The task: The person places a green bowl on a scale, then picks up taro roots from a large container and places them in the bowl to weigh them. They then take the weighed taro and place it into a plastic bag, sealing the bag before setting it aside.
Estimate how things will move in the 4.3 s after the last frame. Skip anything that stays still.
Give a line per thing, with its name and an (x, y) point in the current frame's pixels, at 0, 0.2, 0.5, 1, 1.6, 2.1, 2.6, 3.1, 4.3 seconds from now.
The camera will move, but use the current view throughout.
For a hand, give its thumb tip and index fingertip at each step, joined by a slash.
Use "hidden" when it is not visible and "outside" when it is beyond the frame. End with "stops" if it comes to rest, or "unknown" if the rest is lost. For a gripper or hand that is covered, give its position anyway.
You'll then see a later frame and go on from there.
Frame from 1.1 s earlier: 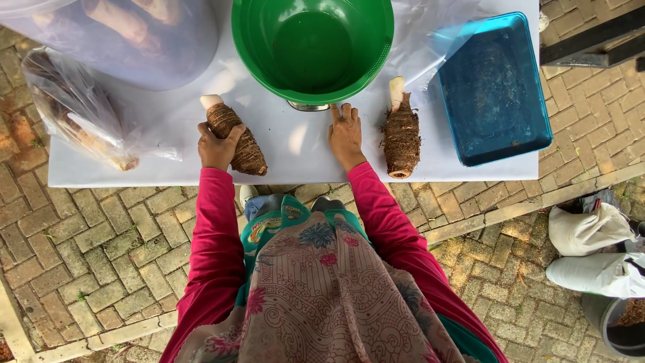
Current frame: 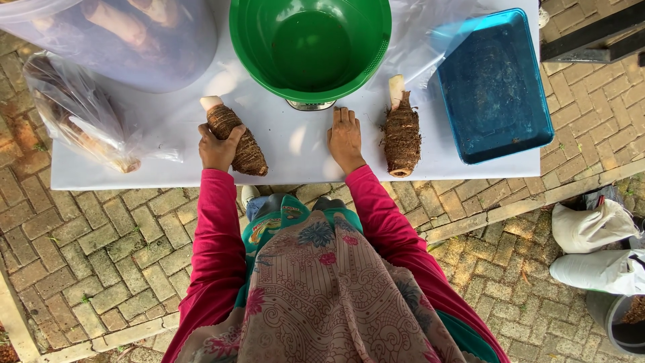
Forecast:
hairy brown taro root with long white stem: (401, 134) (401, 134) (401, 134) (401, 134) (401, 134) (401, 134) (400, 134) (410, 133) (325, 19)
right hand: (333, 129)/(337, 109) (334, 129)/(337, 111) (335, 128)/(338, 110) (334, 129)/(338, 110) (334, 129)/(338, 110) (334, 130)/(338, 110) (382, 118)/(419, 101) (401, 129)/(420, 122) (313, 32)/outside

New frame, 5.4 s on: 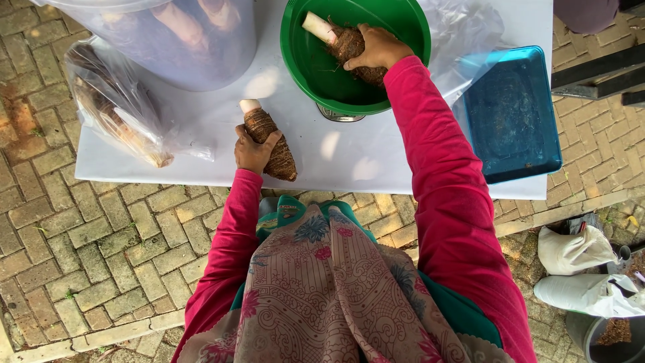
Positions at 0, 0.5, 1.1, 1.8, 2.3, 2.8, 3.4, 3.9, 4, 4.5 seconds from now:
tapered brown taro root with short stem: (269, 142) (264, 136) (343, 56) (342, 62) (338, 72) (340, 82) stops
left hand: (278, 132)/(249, 127) (274, 139)/(241, 115) (286, 151)/(258, 119) (273, 172)/(260, 151) (274, 174)/(263, 155) (268, 176)/(257, 157) (275, 177)/(266, 158) (227, 175)/(236, 173) (195, 168)/(202, 155) outside
right hand: (348, 70)/(363, 24) (295, 165)/(291, 110) (343, 100)/(358, 47) (348, 94)/(360, 51) (353, 98)/(357, 60) (463, 78)/(457, 70) (508, 113)/(479, 114) (466, 94)/(425, 99) (446, 90)/(414, 98) (353, 66)/(344, 90)

